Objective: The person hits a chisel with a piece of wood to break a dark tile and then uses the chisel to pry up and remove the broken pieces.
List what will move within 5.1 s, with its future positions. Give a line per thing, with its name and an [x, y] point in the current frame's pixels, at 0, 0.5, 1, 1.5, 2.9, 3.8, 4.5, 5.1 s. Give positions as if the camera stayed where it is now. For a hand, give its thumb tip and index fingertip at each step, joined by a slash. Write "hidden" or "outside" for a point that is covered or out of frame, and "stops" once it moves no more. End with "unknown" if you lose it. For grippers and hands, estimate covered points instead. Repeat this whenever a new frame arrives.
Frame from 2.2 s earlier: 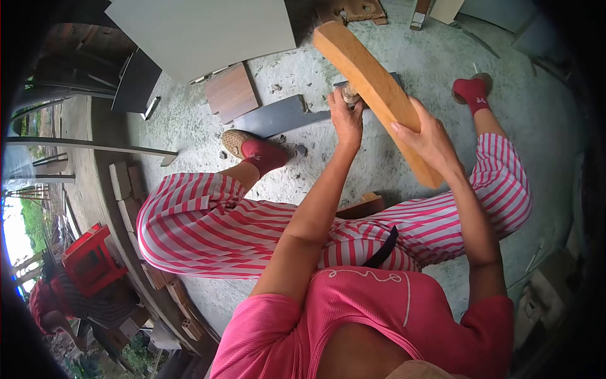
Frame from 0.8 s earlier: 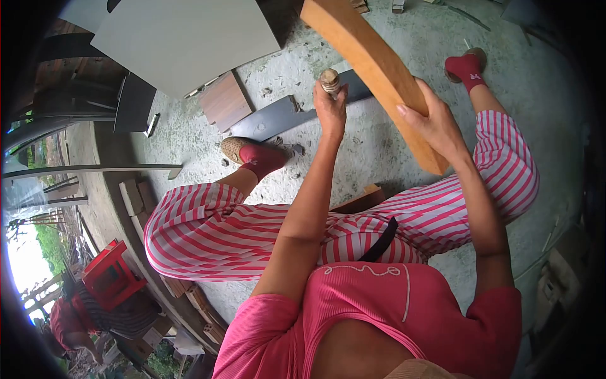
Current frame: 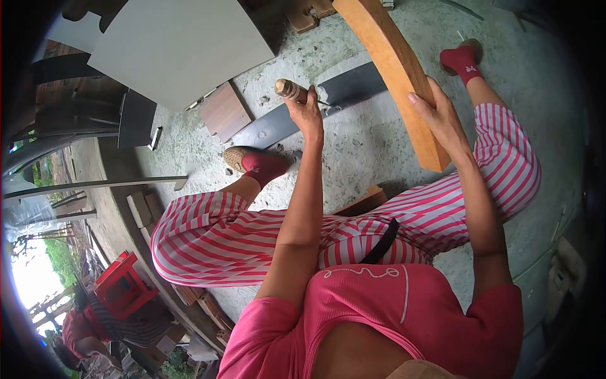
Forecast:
curved wooden block: [400, 71] [400, 69] [397, 60] [346, 83] [397, 62] [395, 68] [391, 68] [384, 74]
wooden-handled chisel: [301, 96] [312, 95] [323, 96] [331, 99] [312, 80] [280, 114] [297, 99] [301, 100]
left hand: [313, 87]/[298, 89] [323, 90]/[309, 86] [335, 95]/[322, 91] [343, 99]/[330, 85] [321, 73]/[310, 73] [276, 105]/[276, 106] [302, 93]/[298, 92] [308, 95]/[303, 92]
right hand: [411, 95]/[413, 81] [411, 92]/[414, 79] [402, 85]/[410, 59] [366, 116]/[375, 79] [410, 80]/[409, 70] [405, 86]/[407, 74] [400, 90]/[404, 76] [392, 93]/[400, 80]

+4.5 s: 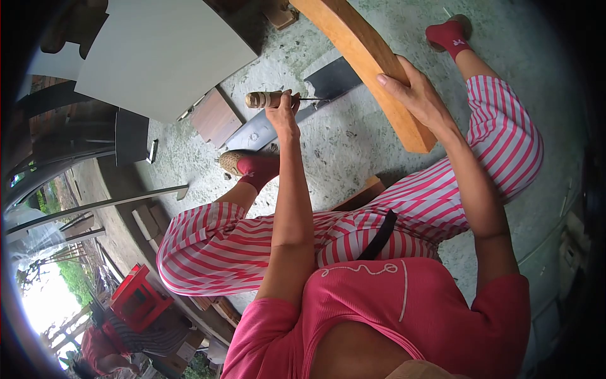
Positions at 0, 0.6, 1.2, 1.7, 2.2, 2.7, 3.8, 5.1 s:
curved wooden block: [369, 57] [363, 64] [280, 98] [290, 94] [285, 96] [287, 99] [312, 87] [381, 26]
wooden-handled chisel: [282, 99] [286, 98] [285, 104] [295, 105] [298, 106] hidden [299, 103] [325, 77]
left hand: [286, 92]/[283, 91] [293, 93]/[288, 91] [303, 94]/[302, 91] [310, 96]/[307, 90] [313, 91]/[309, 84] [312, 94]/[307, 89] [318, 93]/[316, 88] [341, 54]/[329, 45]
right hand: [380, 79]/[386, 63] [373, 83]/[383, 67] [298, 121]/[304, 78] [308, 111]/[304, 74] [319, 114]/[313, 80] [318, 115]/[309, 79] [327, 101]/[330, 69] [419, 72]/[422, 34]

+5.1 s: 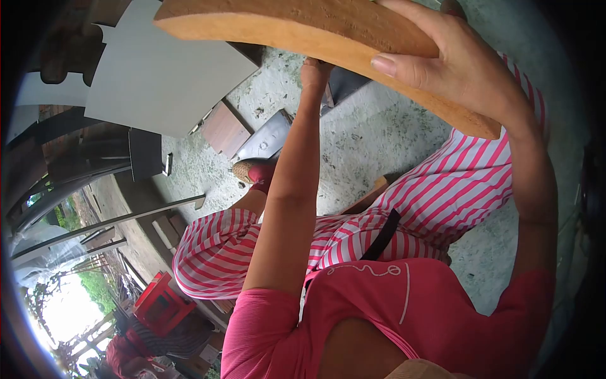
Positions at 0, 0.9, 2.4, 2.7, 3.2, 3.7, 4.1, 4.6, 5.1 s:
curved wooden block: [336, 40] [328, 54] [262, 69] [301, 98] [322, 102] [313, 85] [317, 82] [321, 77] [324, 71]
wooden-handled chisel: [324, 83] [299, 97] [305, 99] [304, 102] [303, 109] [304, 100] [299, 93] [282, 109] [285, 129]
left hand: [336, 59]/[324, 52] [306, 88]/[304, 91] [317, 95]/[310, 91] [315, 97]/[306, 89] [316, 98]/[309, 92] [316, 95]/[307, 91] [308, 88]/[300, 84] [285, 101]/[286, 101] [281, 125]/[287, 123]
right hand: [372, 80]/[386, 35] [347, 97]/[370, 44] [296, 103]/[291, 46] [327, 119]/[326, 79] [340, 120]/[354, 95] [319, 98]/[337, 76] [324, 99]/[341, 77] [327, 96]/[345, 74] [332, 93]/[349, 67]

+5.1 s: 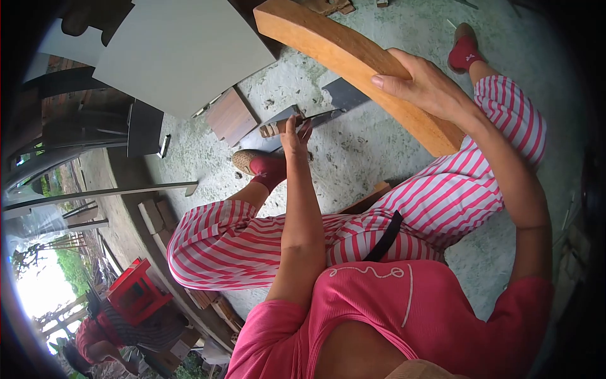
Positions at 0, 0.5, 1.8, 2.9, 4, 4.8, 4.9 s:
curved wooden block: [365, 66] [365, 68] [424, 42] [543, 98] [516, 64] [499, 53] [498, 53]
wooden-handled chisel: [295, 122] [310, 102] [342, 88] [357, 66] [326, 120] [354, 102] [353, 102]
left hand: [293, 117]/[298, 117] [317, 98]/[314, 99] [350, 89]/[342, 84] [369, 70]/[356, 66] [335, 124]/[324, 127] [345, 94]/[350, 83] [344, 94]/[348, 83]
right hand: [375, 86]/[383, 68] [372, 85]/[383, 68] [432, 17]/[415, 11] [531, 45]/[496, 36] [510, 19]/[476, 8] [492, 20]/[461, 15] [491, 20]/[459, 16]

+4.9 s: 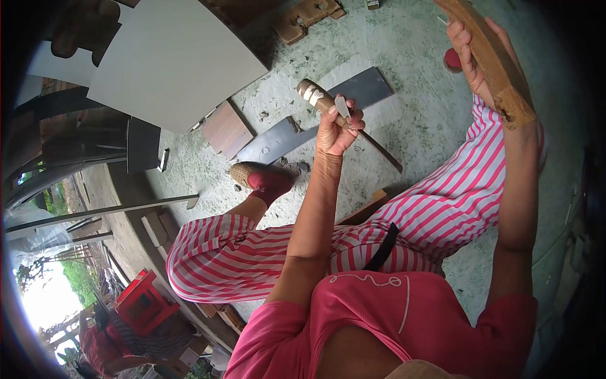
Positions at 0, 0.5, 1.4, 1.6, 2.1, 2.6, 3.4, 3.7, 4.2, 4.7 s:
curved wooden block: [492, 60] [491, 61] [481, 60] [484, 62] [465, 62] [433, 98] [429, 106] [428, 106] [430, 104] [432, 103]
wooden-handled chisel: [343, 117] [341, 117] [316, 134] [292, 109] [282, 113] [215, 134] [246, 128] [270, 124] [277, 127] [278, 126]
small dark tile shard: [342, 106] [341, 101] [340, 136] stops
left hand: [333, 109]/[337, 97] [333, 104]/[335, 95] [315, 119]/[312, 122] [295, 98]/[290, 101] [284, 97]/[277, 102] [206, 119]/[206, 125] [244, 116]/[240, 121] [271, 112]/[264, 118] [277, 115]/[265, 121] [280, 114]/[263, 119]
right hand: [484, 22]/[449, 19] [480, 23]/[445, 20] [469, 25]/[433, 25] [471, 27]/[436, 26] [461, 32]/[433, 40] [426, 108]/[445, 99] [391, 88]/[398, 65] [417, 83]/[443, 71] [415, 100]/[446, 90] [425, 107]/[443, 104]

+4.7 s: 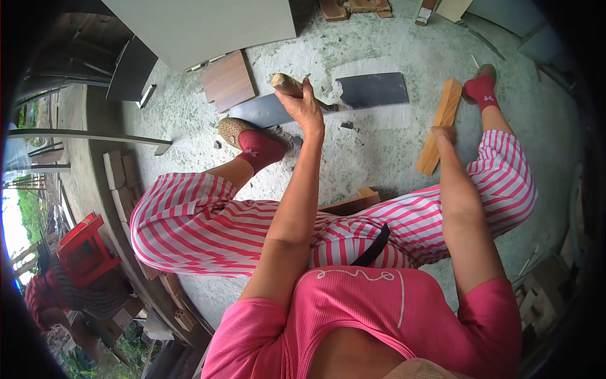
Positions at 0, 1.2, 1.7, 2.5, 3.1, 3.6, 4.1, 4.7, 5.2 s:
curved wooden block: [440, 127] [249, 63] [249, 51] [289, 54] [286, 59] [361, 67] [389, 64] [369, 66] [334, 39]
wooden-handled chisel: [299, 92] [292, 97] [302, 95] [310, 94] [311, 93] [302, 92] [292, 90] [297, 93] [305, 91]
left hand: [308, 80]/[285, 79] [302, 86]/[286, 88] [312, 85]/[297, 87] [321, 88]/[307, 88] [322, 87]/[308, 87] [313, 86]/[300, 82] [300, 79]/[287, 80] [301, 83]/[284, 81] [317, 81]/[304, 85]
right hand: [432, 127]/[449, 132] [273, 92]/[265, 36] [241, 73]/[236, 10] [303, 84]/[294, 34] [294, 74]/[298, 7] [359, 76]/[366, 32] [377, 67]/[390, 28] [364, 76]/[378, 34] [271, 28]/outside

